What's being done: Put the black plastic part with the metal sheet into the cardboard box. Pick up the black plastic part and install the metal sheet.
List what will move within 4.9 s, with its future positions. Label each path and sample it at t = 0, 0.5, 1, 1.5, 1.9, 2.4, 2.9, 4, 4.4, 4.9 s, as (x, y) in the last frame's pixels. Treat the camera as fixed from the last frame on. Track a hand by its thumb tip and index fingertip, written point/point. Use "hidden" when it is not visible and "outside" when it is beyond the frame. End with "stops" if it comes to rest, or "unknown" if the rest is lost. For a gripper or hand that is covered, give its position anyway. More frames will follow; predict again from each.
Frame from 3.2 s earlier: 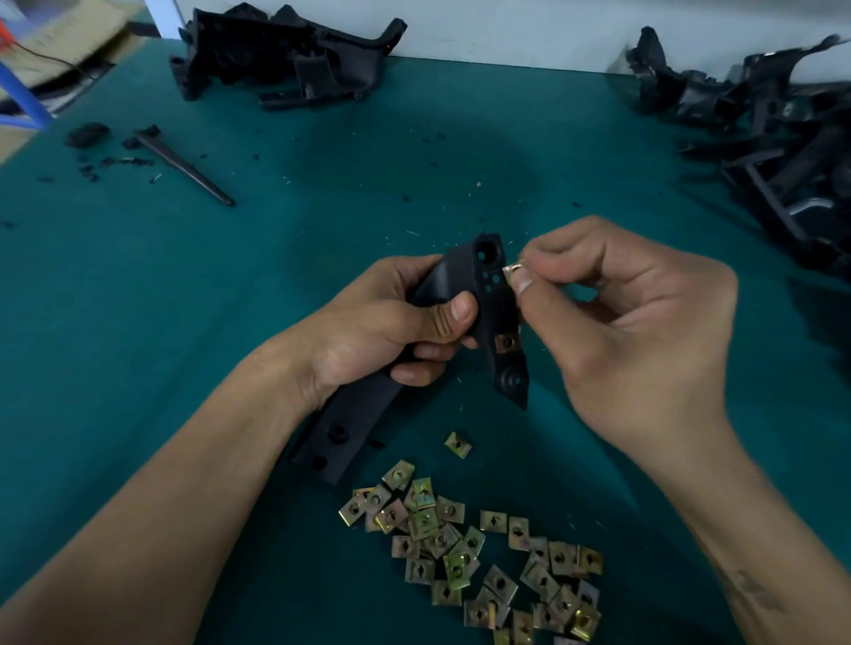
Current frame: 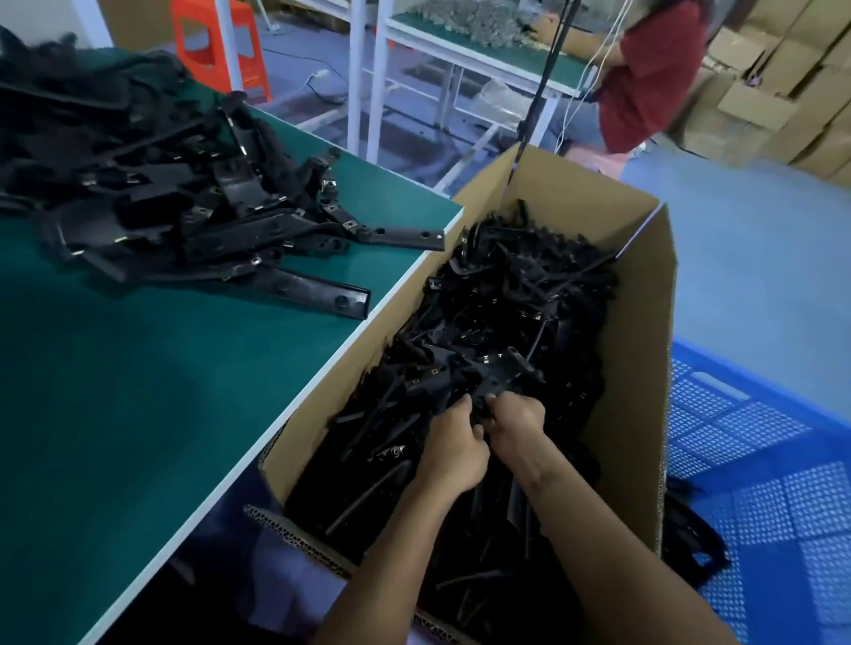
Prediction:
left hand: (465, 415)/(462, 398) (482, 435)/(486, 410) (394, 387)/(411, 358) outside outside outside unknown
right hand: (492, 405)/(492, 399) (497, 404)/(494, 398) (452, 358)/(438, 348) outside outside outside outside outside outside outside

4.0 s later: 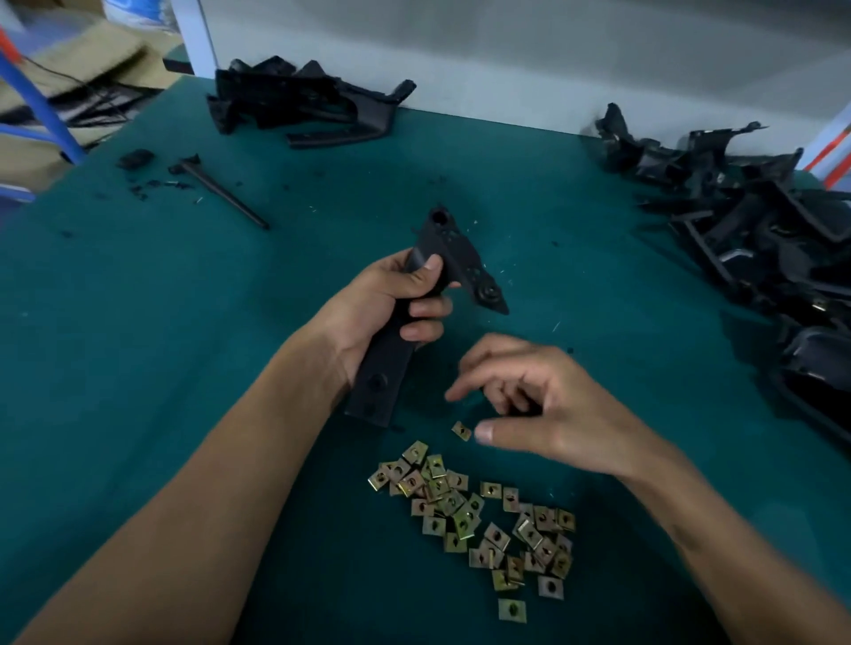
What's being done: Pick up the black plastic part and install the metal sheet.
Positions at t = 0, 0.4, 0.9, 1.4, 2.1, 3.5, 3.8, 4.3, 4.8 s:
black angled plastic bracket: (410, 309) (417, 308) (443, 303) (435, 290) (438, 291) (421, 285) stops
small brass metal clip: (461, 431) (459, 393) (518, 261) (505, 258) (502, 258) (488, 268) (488, 270) (489, 258) (525, 250)
left hand: (446, 267)/(436, 275) (448, 273)/(435, 278) (486, 279)/(467, 279) (469, 271)/(457, 274) (471, 275)/(464, 279) (459, 263)/(450, 271) (458, 265)/(450, 274) (468, 277)/(462, 281) (461, 261)/(448, 271)
right hand: (474, 427)/(452, 397) (460, 396)/(458, 398) (523, 260)/(514, 257) (508, 272)/(511, 256) (505, 259)/(497, 250) (493, 277)/(501, 270) (490, 278)/(497, 274) (490, 270)/(490, 261) (517, 260)/(527, 246)

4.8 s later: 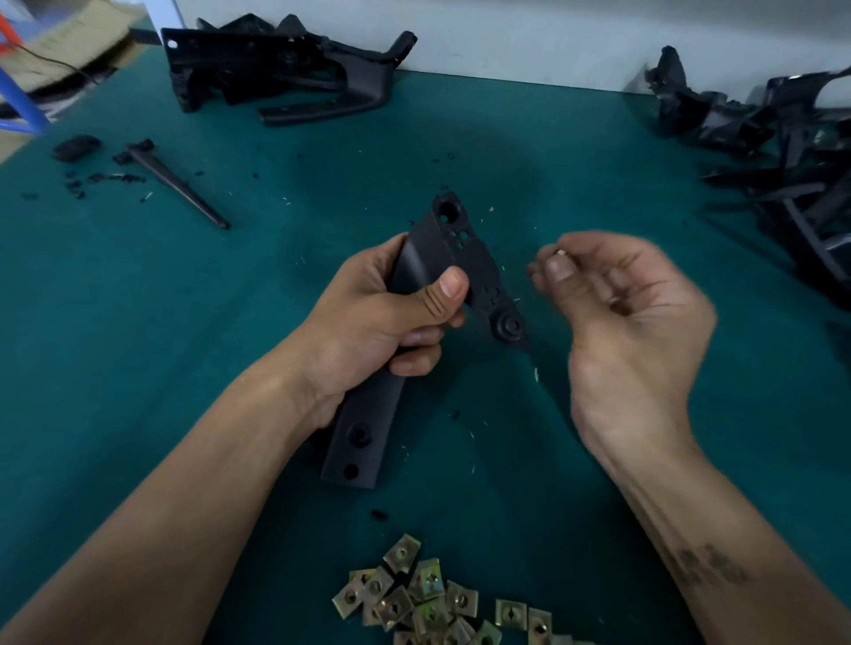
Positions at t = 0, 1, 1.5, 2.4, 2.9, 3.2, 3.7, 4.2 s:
small brass metal clip: (558, 254) (536, 284) (519, 295) (523, 290) (525, 296) (528, 306) (511, 306) (516, 312)
left hand: (465, 275)/(449, 288) (476, 292)/(466, 306) (477, 291)/(462, 305) (475, 290)/(463, 298) (474, 292)/(464, 300) (486, 302)/(473, 305) (474, 297)/(463, 301) (486, 307)/(476, 308)
right hand: (547, 267)/(561, 249) (531, 307)/(549, 290) (529, 297)/(532, 295) (523, 299)/(545, 302) (518, 295)/(541, 311) (532, 311)/(559, 317) (522, 309)/(541, 333) (491, 327)/(543, 349)

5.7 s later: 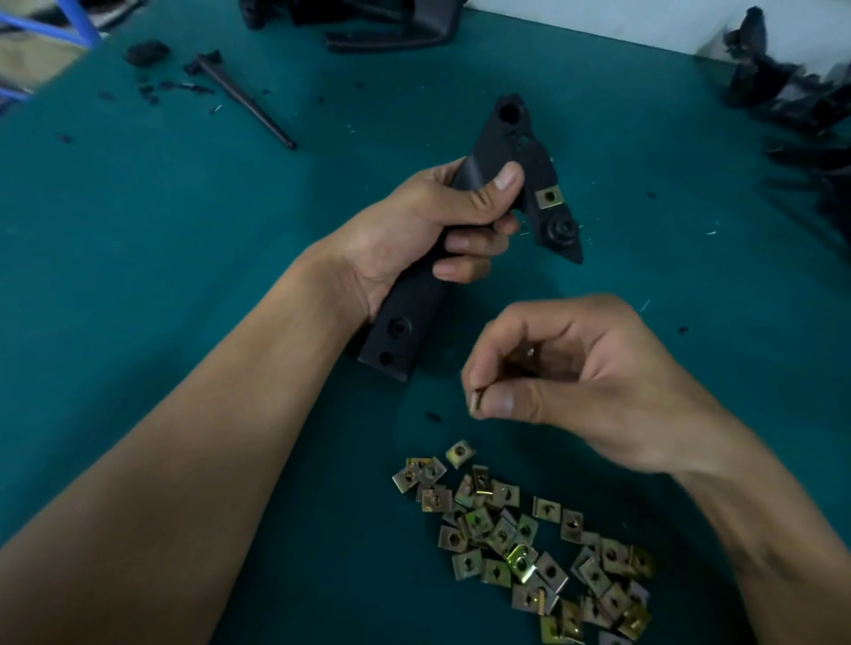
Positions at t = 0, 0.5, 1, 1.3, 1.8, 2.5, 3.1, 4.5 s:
black angled plastic bracket: (459, 223) (453, 223) (460, 231) (477, 244) (493, 277) stops
small brass metal clip: (549, 197) (542, 185) (548, 193) (566, 233) (582, 304) (583, 305) (584, 294) (582, 294)
small brass metal clip: (477, 398) (593, 286) (619, 258) (634, 226) (643, 213) (634, 225) (629, 209) (601, 219)
left hand: (515, 185)/(500, 204) (508, 171)/(494, 198) (532, 179)/(493, 209) (547, 218)/(514, 249) (567, 284)/(539, 289) (568, 287)/(544, 290) (569, 276)/(550, 280) (569, 275)/(553, 275)
right hand: (473, 411)/(476, 391) (585, 291)/(578, 282) (618, 265)/(610, 268) (637, 241)/(631, 211) (642, 230)/(631, 226) (620, 241)/(647, 222) (631, 224)/(628, 208) (613, 234)/(625, 212)

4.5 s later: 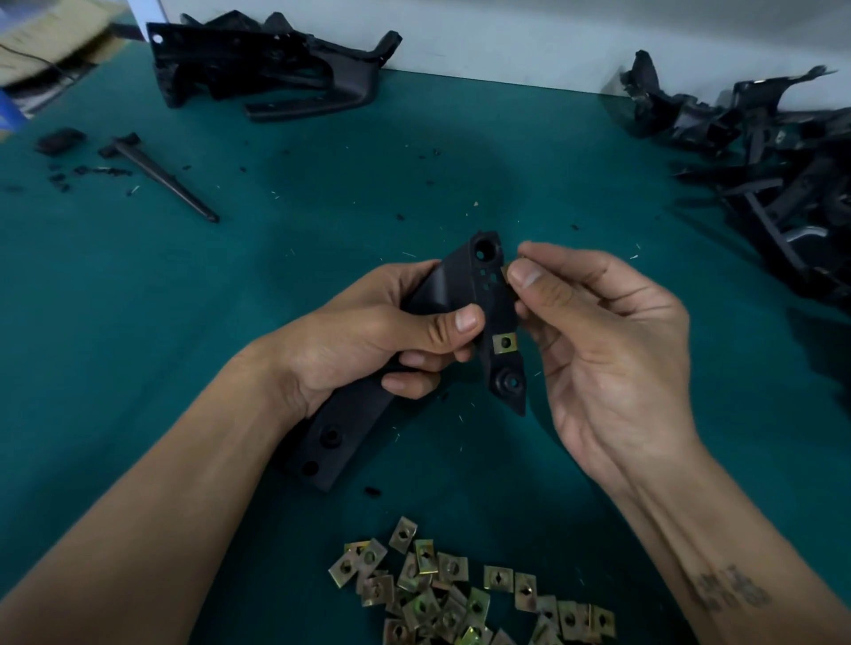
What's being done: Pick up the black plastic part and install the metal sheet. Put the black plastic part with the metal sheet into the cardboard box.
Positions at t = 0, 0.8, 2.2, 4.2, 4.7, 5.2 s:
black angled plastic bracket: (418, 335) (421, 335) (417, 336) (419, 306) outside outside
small brass metal clip: (505, 343) (511, 342) (504, 345) (499, 239) hidden hidden
small brass metal clip: (508, 271) (516, 272) (501, 275) (451, 185) hidden hidden
left hand: (488, 327)/(477, 325) (490, 332)/(478, 331) (484, 333)/(473, 333) (451, 216)/(464, 250) unknown
right hand: (521, 285)/(528, 262) (523, 281)/(529, 281) (510, 314)/(516, 290) (465, 336)/(499, 367) unknown

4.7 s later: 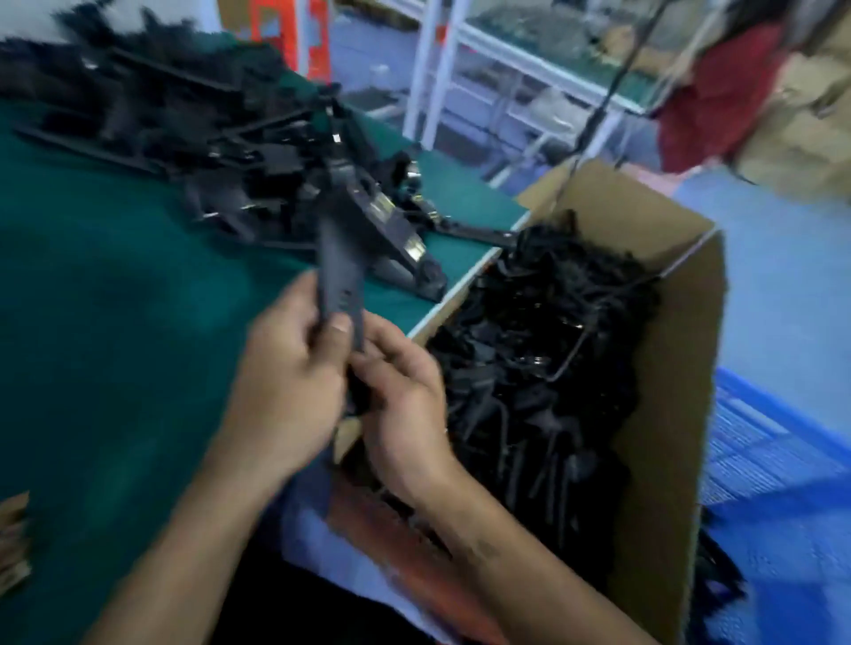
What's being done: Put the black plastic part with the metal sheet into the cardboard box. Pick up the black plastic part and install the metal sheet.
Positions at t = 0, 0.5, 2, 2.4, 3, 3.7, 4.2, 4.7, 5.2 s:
black angled plastic bracket: (273, 387) (515, 363) hidden hidden hidden hidden hidden hidden hidden
long black plastic part with holes: hidden hidden (141, 318) (150, 284) hidden hidden hidden hidden (243, 295)

